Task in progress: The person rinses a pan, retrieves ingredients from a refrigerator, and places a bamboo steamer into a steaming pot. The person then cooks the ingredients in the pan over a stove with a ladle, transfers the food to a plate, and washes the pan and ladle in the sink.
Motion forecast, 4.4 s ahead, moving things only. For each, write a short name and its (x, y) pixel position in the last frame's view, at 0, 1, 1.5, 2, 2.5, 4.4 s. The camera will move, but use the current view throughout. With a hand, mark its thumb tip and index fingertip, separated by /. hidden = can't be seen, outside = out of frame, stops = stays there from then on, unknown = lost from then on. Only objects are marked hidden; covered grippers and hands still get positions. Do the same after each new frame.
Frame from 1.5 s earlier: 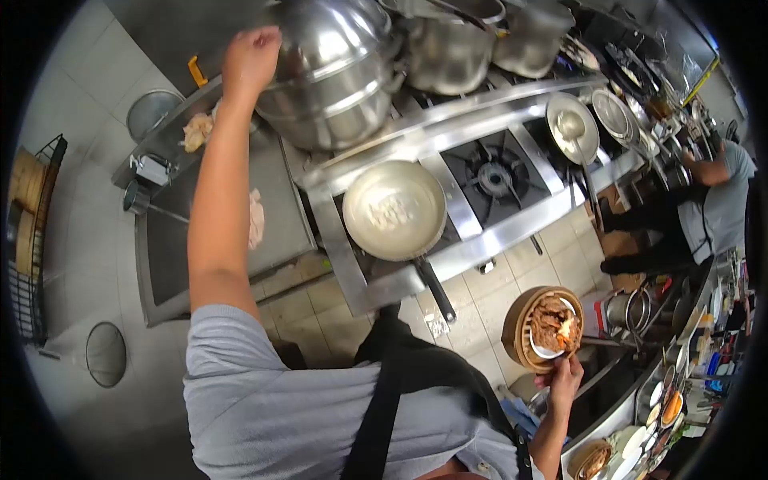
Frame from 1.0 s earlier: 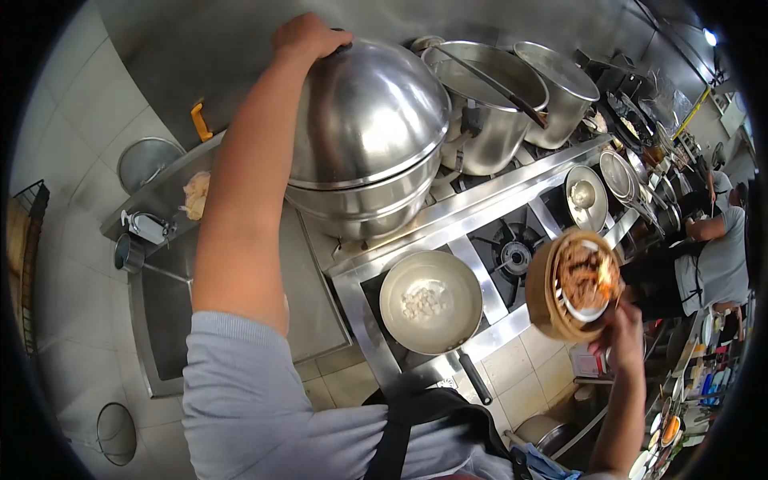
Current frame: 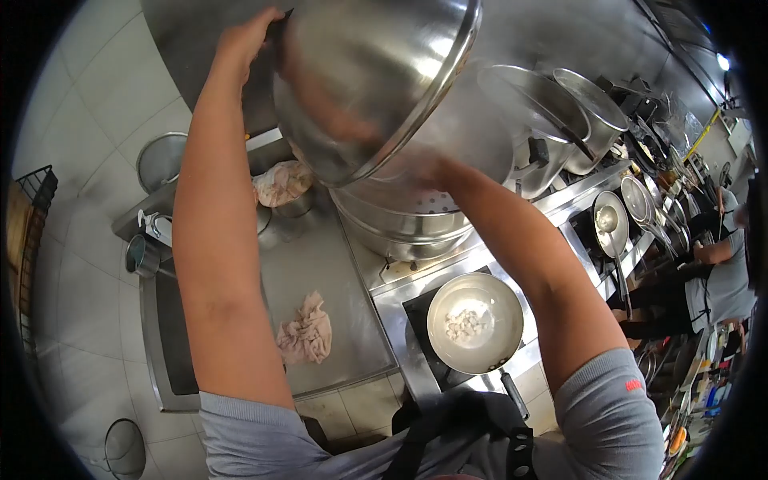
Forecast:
domed steel steamer lid: (372, 78) hidden hidden hidden hidden (410, 88)
bamboo steamer basket with meat dish: outside outside outside outside outside (568, 176)
left hand: (280, 14)/(268, 34) (641, 294)/(635, 270) (610, 426)/(609, 417) (572, 416)/(566, 413) (635, 411)/(632, 406) (355, 6)/(342, 18)
right hand: (391, 176)/(387, 169) (594, 475)/(590, 476) outside outside outside (623, 179)/(622, 196)

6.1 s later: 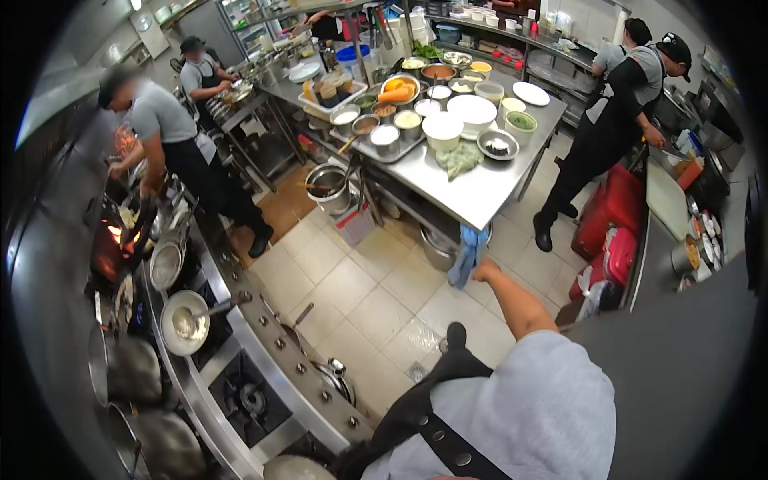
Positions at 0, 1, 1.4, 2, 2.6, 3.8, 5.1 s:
blue cloth: (467, 256) (426, 275) hidden hidden hidden (460, 264) (460, 264)
red long-neck lighter: hidden outside outside hidden hidden hidden (269, 34)
left hand: (117, 472)/(108, 468) (413, 247)/(404, 249) (415, 172)/(414, 178) (479, 158)/(478, 163) (453, 186)/(452, 187) (397, 396)/(398, 397) (382, 376)/(388, 377)
right hand: (469, 273)/(480, 262) (516, 250)/(517, 258) (545, 149)/(549, 150) (532, 124)/(533, 127) (541, 130)/(540, 134) (420, 102)/(422, 103) (267, 31)/(265, 32)

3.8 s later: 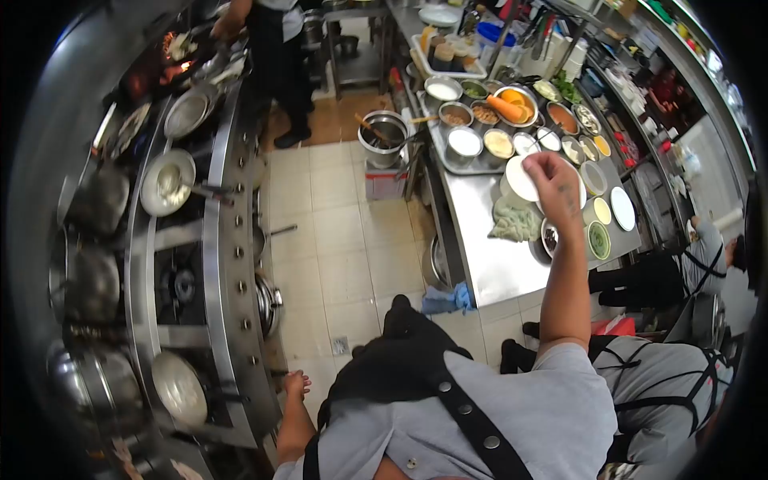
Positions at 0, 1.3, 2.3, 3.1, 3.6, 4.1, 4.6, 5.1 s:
red long-neck lighter: hidden outside (205, 372) (211, 372) (221, 352) (362, 59) outside outside
left hand: (302, 371)/(302, 371) (301, 347)/(306, 351) (247, 361)/(244, 351) (227, 401)/(237, 387) (221, 383)/(230, 384) (211, 376)/(224, 377) (290, 203)/(296, 211) (314, 198)/(315, 204)
right hand: (527, 162)/(528, 162) outside (205, 371)/(213, 369) (207, 371)/(216, 375) (210, 347)/(217, 353) (362, 64)/(373, 50) outside outside

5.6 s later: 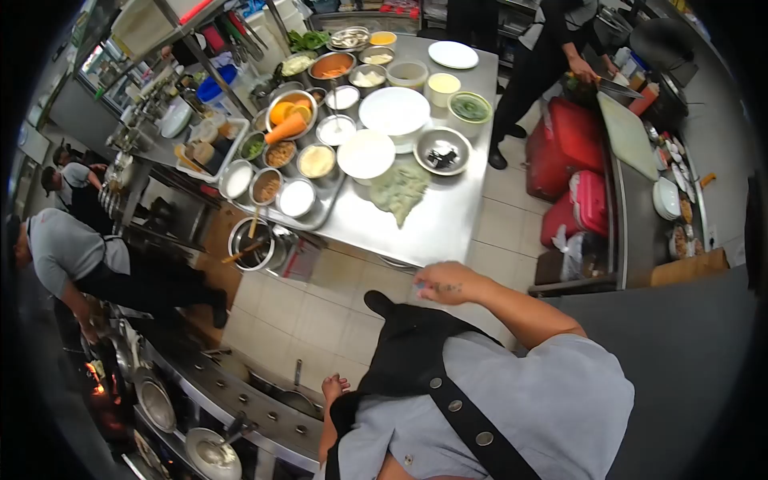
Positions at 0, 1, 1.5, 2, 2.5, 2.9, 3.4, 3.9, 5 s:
small steel bowl: (443, 151) (428, 245) outside outside outside outside outside (395, 450) (626, 132)
left hand: (337, 375)/(340, 377) (425, 370)/(421, 364) outside outside outside outside outside (390, 467)/(378, 464) (455, 260)/(452, 260)
right hand: (418, 292)/(419, 283) (452, 229)/(447, 230) (411, 458)/(396, 453) outside outside outside outside (408, 429)/(395, 419) (638, 154)/(634, 152)

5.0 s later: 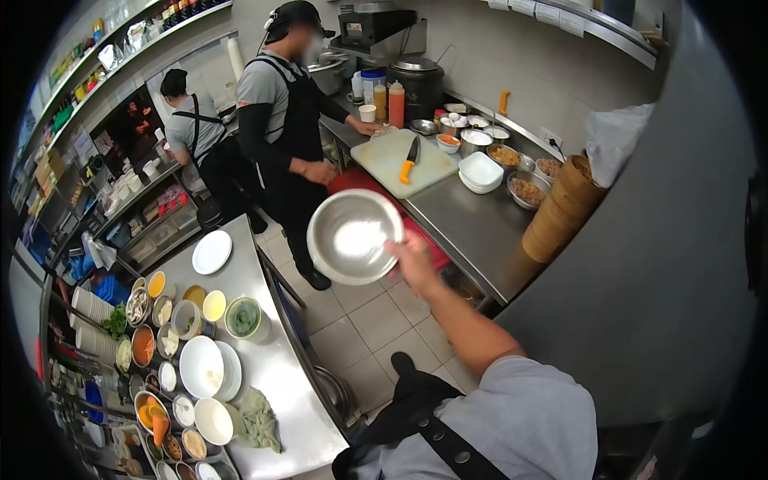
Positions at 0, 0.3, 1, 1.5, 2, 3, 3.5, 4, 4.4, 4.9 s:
blue cloth: hidden hidden hidden (386, 441) (356, 473) hidden hidden hidden hidden hidden
small steel bowl: (355, 236) (424, 127) (418, 119) hidden hidden hidden hidden hidden hidden hidden
left hand: (348, 423)/(348, 422) (341, 360)/(341, 362) (344, 395)/(345, 401) (400, 445)/(401, 456) (479, 456)/(487, 449) outside outside outside unknown
right hand: (387, 241)/(384, 240) (437, 139)/(436, 142) (415, 124)/(413, 130) (292, 130)/(285, 135) (276, 449)/(263, 446) unknown

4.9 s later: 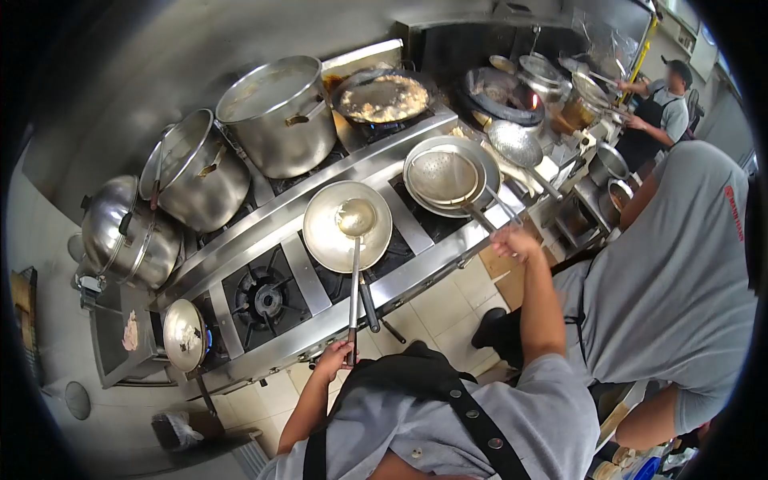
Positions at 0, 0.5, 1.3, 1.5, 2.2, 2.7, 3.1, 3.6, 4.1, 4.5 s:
wire mesh strainer: (442, 175) (437, 58) (409, 66) (406, 81) (375, 103) (377, 91) (384, 96) (368, 98) (388, 91) (374, 97)
left hand: (350, 345)/(352, 347) (326, 353)/(325, 351) (364, 332)/(346, 331) (361, 334)/(343, 333) (354, 332)/(338, 333) (356, 340)/(340, 341) (354, 339)/(338, 339) stops
right hand: (493, 236)/(494, 239) (471, 134)/(469, 128) (449, 100)/(448, 100) (448, 105)/(446, 113) (426, 116)/(423, 115) (423, 112)/(420, 111) (439, 111)/(436, 112) (420, 116)/(416, 115) (440, 110)/(436, 109) (425, 116)/(421, 114)

